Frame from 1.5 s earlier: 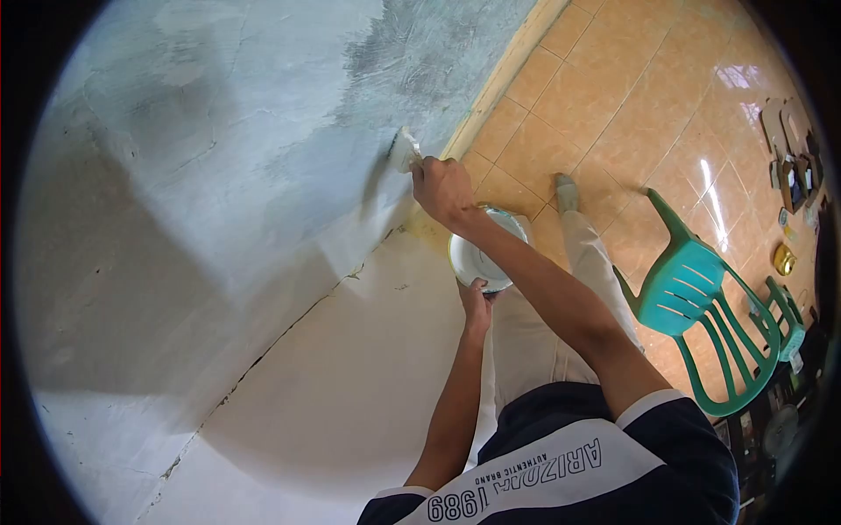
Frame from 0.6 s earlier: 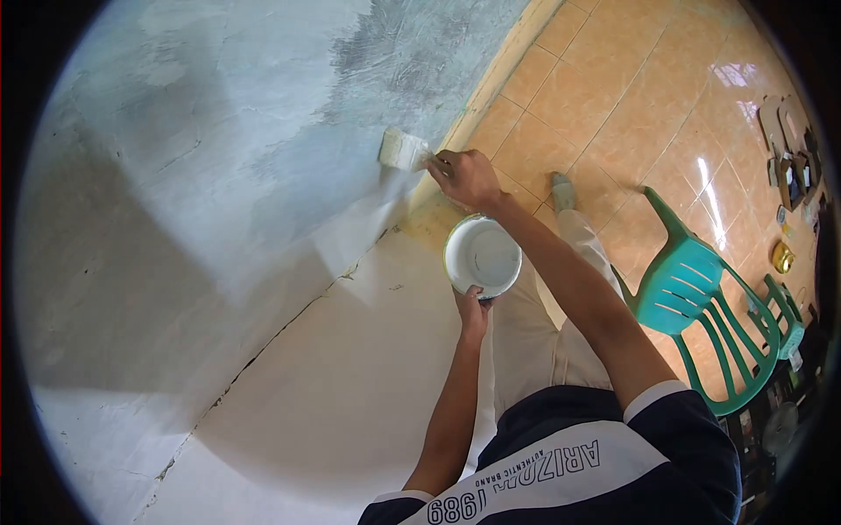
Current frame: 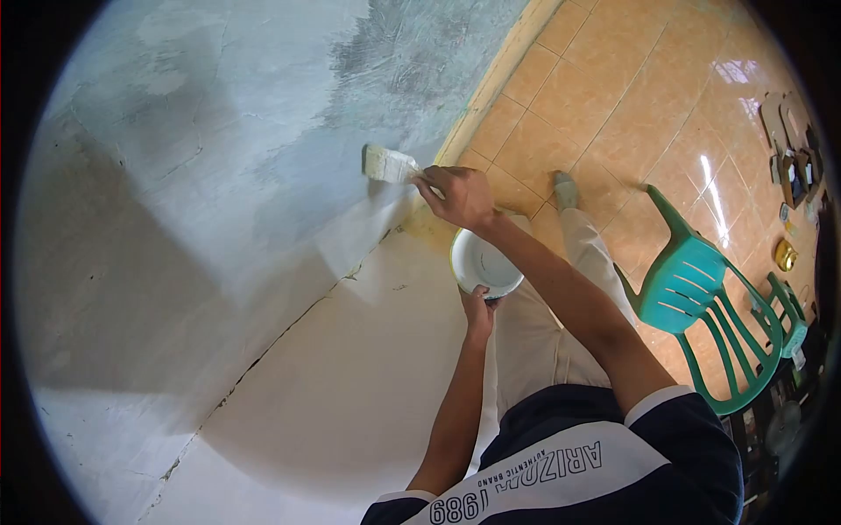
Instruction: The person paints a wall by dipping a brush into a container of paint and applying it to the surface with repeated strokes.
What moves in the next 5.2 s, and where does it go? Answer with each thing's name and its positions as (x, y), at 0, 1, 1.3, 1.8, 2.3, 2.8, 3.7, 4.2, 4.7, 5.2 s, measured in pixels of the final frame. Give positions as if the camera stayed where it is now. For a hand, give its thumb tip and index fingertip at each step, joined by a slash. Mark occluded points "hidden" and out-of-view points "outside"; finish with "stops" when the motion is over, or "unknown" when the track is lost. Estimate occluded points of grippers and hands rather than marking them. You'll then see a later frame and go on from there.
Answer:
wide paintbrush: (401, 168) (406, 157) (406, 161) (368, 163) (419, 150) (424, 164) (398, 171) (410, 162) (424, 157) (397, 166)
round white paint container: (488, 260) (492, 260) (488, 263) (484, 261) (504, 256) stops
left hand: (487, 288)/(471, 271) (491, 291)/(477, 273) (490, 295)/(474, 277) (484, 293)/(468, 273) (505, 284)/(490, 269) stops
right hand: (419, 181)/(429, 182) (420, 166)/(429, 170) (422, 178)/(434, 182) (384, 177)/(400, 173) (430, 160)/(443, 165) (438, 179)/(446, 181) (413, 184)/(422, 188) (423, 175)/(433, 180) (435, 165)/(446, 173) (413, 179)/(426, 185)

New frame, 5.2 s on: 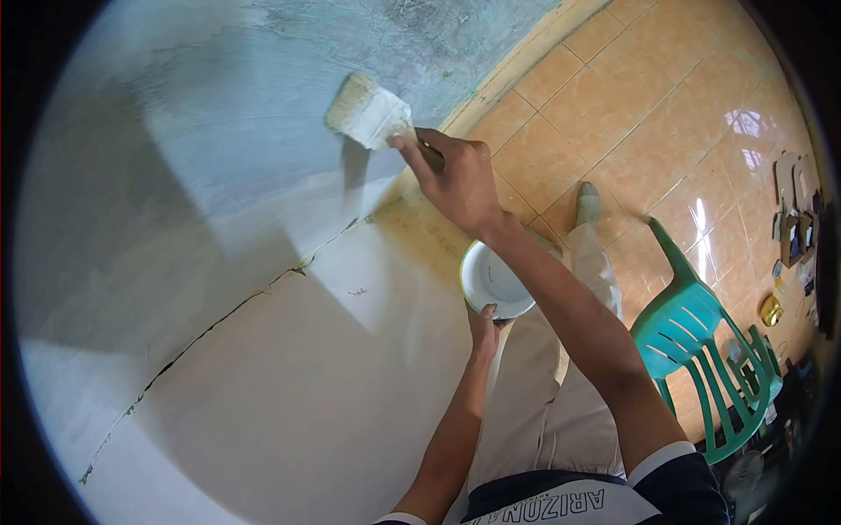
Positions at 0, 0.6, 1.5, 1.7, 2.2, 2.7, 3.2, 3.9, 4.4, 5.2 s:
wide paintbrush: (382, 121) (406, 121) (405, 125) (441, 126) (394, 133) (428, 126) (417, 128) (172, 128) (397, 112) (164, 164)
round white paint container: (499, 276) (499, 277) (497, 277) (498, 276) (498, 275) (499, 276) (501, 276) (485, 275) (494, 281) (480, 293)
left hand: (496, 307)/(478, 287) (494, 308)/(478, 290) (492, 308)/(475, 288) (492, 306)/(476, 286) (494, 306)/(479, 286) (493, 306)/(476, 288) (494, 305)/(478, 285) (478, 313)/(459, 286) (487, 315)/(473, 293) (481, 310)/(462, 284)
right hand: (403, 144)/(419, 158) (420, 143)/(426, 151) (429, 148)/(429, 133) (462, 146)/(461, 139) (426, 163)/(419, 137) (452, 148)/(449, 132) (442, 148)/(439, 133) (201, 169)/(255, 142) (412, 132)/(421, 129) (191, 220)/(227, 174)

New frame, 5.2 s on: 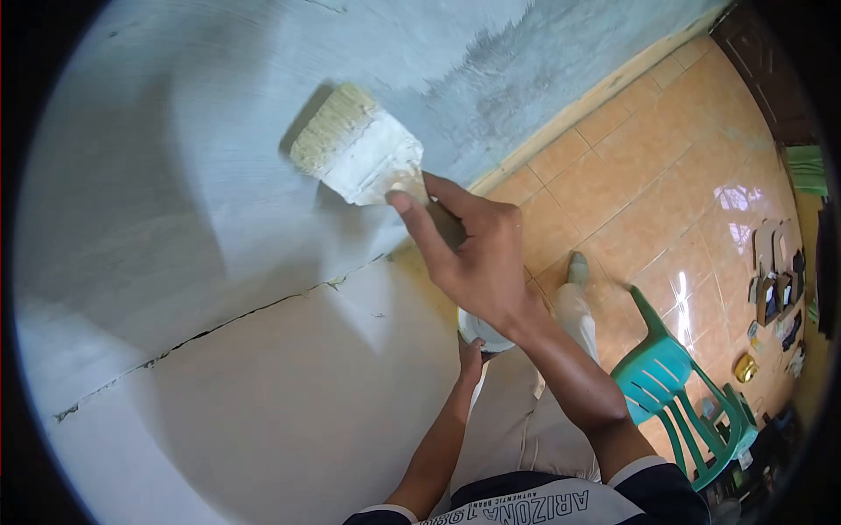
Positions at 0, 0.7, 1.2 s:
wide paintbrush: (378, 161) (451, 181) (482, 190)
right hand: (403, 201)/(414, 186) (459, 196)/(464, 195) (485, 200)/(489, 206)

